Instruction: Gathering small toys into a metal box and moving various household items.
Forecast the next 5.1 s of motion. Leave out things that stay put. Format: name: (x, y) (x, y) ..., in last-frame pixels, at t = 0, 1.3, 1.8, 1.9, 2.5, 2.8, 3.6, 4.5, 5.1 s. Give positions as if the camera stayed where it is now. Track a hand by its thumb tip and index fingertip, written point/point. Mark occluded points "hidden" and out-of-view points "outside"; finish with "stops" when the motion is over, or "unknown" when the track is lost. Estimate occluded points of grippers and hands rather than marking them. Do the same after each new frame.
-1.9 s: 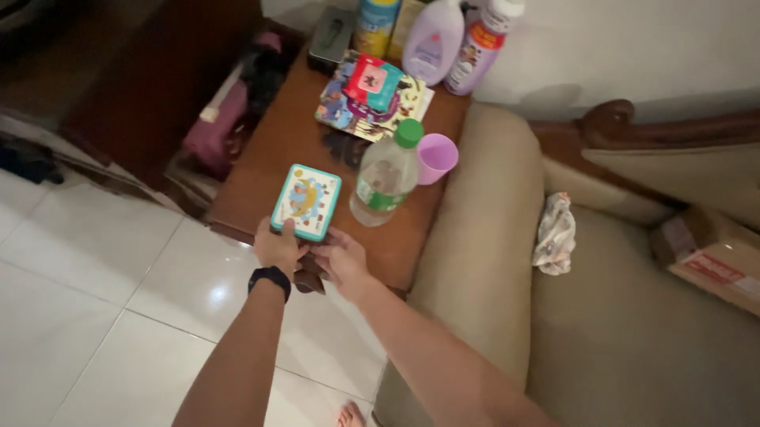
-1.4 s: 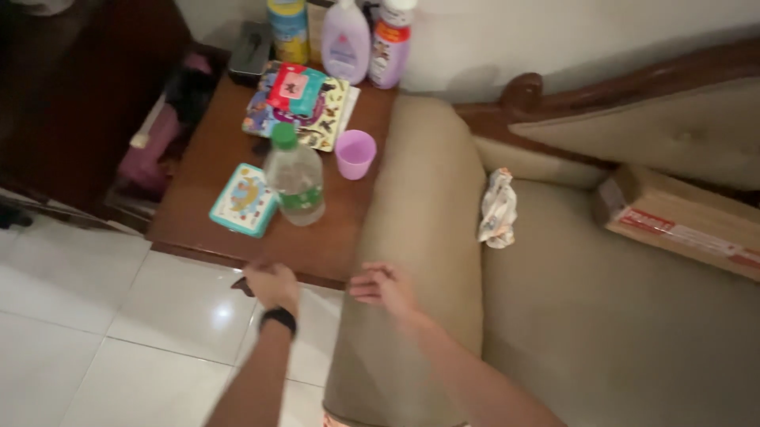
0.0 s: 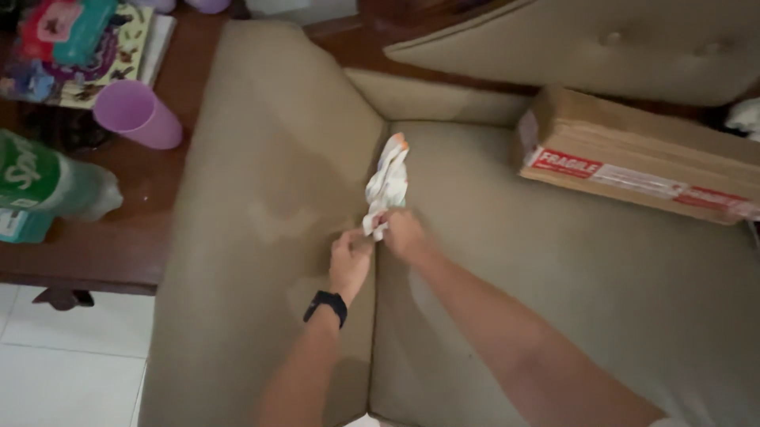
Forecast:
white and orange patterned cloth: (387, 186) outside outside outside (709, 312) hidden hidden (712, 385) outside
long cardboard box with fragile tape: (641, 157) (641, 157) (641, 157) (641, 157) (641, 157) (592, 167) (575, 161) (529, 187) (467, 307)
small black toy: hidden hidden (753, 239) (753, 239) (753, 239) (753, 239) (694, 250) outside outside
left hand: (368, 242)/(361, 232) (517, 416)/(515, 417) outside outside (720, 291)/(687, 271) (724, 231)/(730, 187) (699, 242)/(702, 217) (658, 311)/(618, 289) (673, 380)/(631, 369)
right hand: (385, 231)/(378, 226) (517, 426)/(506, 405) outside outside (686, 300)/(677, 286) (674, 265)/(672, 254) (637, 241)/(657, 236) (645, 209)/(630, 202) (607, 222)/(594, 209)

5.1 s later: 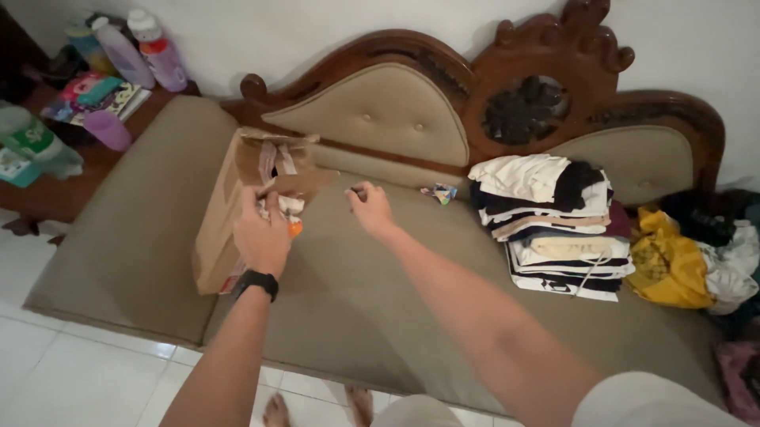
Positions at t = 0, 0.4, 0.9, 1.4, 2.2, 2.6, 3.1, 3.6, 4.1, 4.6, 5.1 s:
white and orange patterned cloth: (289, 215) (316, 225) (385, 248) (404, 229) (401, 236) (396, 238) (375, 227) (355, 243) (368, 242) (362, 238) (316, 227)
long cardboard box with fragile tape: (247, 204) (261, 214) (292, 229) (332, 199) (336, 188) (337, 183) (324, 169) (323, 182) (329, 182) (324, 181) (300, 168)
small black toy: (359, 193) (370, 206) (419, 244) (427, 237) (428, 240) (428, 240) (428, 240) (428, 240) (428, 240) (433, 251) hidden
colorful plastic wrapper: (439, 192) (439, 192) (439, 192) (439, 192) (456, 199) (460, 201) (412, 179) hidden hidden hidden hidden
left hand: (275, 193)/(266, 193) (308, 202)/(301, 201) (379, 244)/(377, 236) (400, 225)/(403, 217) (399, 223)/(400, 217) (393, 225)/(393, 218) (365, 207)/(374, 191) (350, 222)/(360, 211) (365, 230)/(369, 219) (353, 225)/(352, 215) (297, 210)/(292, 202)
right hand: (347, 191)/(353, 191) (358, 210)/(363, 207) (406, 259)/(414, 253) (424, 242)/(433, 237) (461, 203)/(456, 201) (470, 189)/(452, 189) (421, 176)/(414, 172) (344, 199)/(346, 187) (374, 242)/(382, 233) (415, 275)/(418, 249) (421, 272)/(421, 257)

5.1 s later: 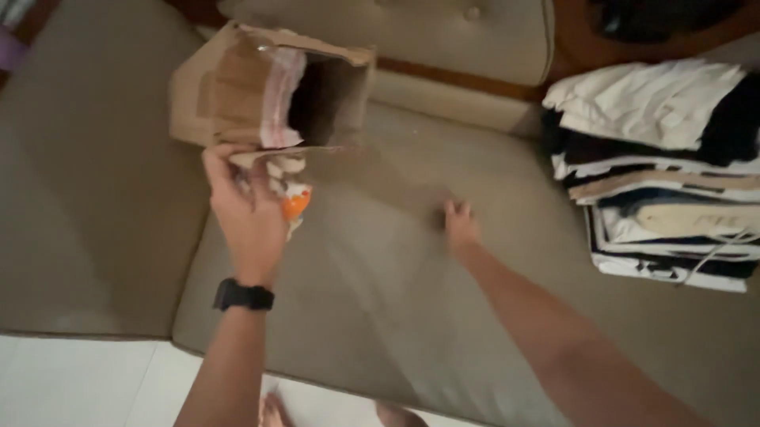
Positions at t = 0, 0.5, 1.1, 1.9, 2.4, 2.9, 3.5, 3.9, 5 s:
white and orange patterned cloth: (291, 193) outside hidden hidden outside outside outside hidden hidden
long cardboard box with fragile tape: (261, 93) (21, 191) hidden hidden hidden outside hidden hidden hidden
left hand: (257, 167)/(247, 154) outside unknown
right hand: (450, 227)/(450, 207) (146, 27)/(170, 64) unknown

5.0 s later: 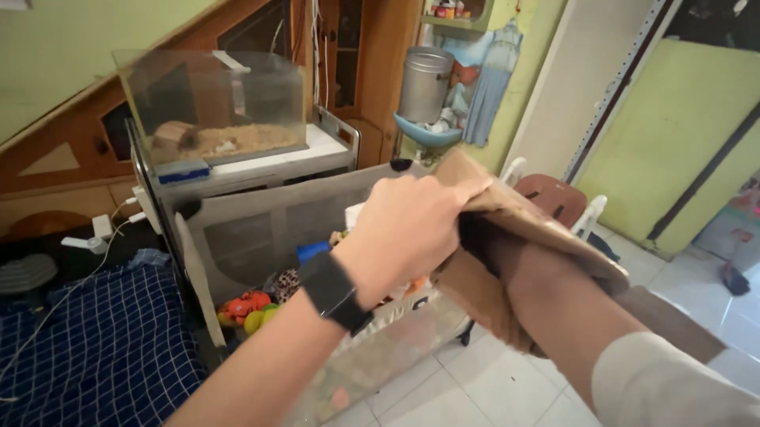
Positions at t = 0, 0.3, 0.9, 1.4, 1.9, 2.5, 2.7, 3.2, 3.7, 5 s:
white and orange patterned cloth: (410, 287) (391, 298) (334, 277) (219, 304) outside hidden hidden hidden hidden hidden
long cardboard box with fragile tape: (511, 249) (492, 261) (408, 244) (302, 243) outside hidden hidden hidden hidden hidden
left hand: (444, 219)/(477, 184) (416, 226)/(439, 195) (343, 228)/(345, 212) (213, 237)/(206, 232) outside unknown
right hand: (426, 181)/(428, 152) (405, 188)/(404, 166) (380, 232)/(376, 223) (273, 228)/(273, 213) outside unknown

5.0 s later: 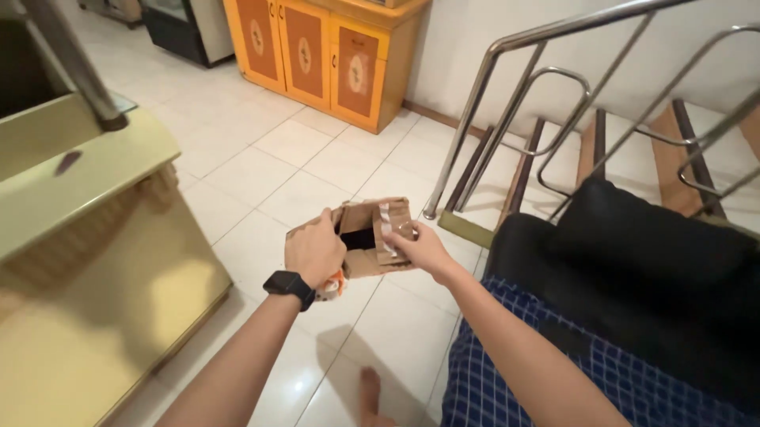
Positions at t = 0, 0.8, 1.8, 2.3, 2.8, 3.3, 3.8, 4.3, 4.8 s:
white and orange patterned cloth: (332, 285) (296, 101) (95, 27) outside outside outside outside outside outside
long cardboard box with fragile tape: (366, 237) (311, 82) (94, 5) outside outside outside outside outside outside
left hand: (333, 236)/(329, 218) (288, 75)/(285, 72) outside outside outside outside outside outside outside
right hand: (386, 235)/(395, 232) (333, 84)/(337, 78) outside/(104, 2) outside outside outside outside outside outside

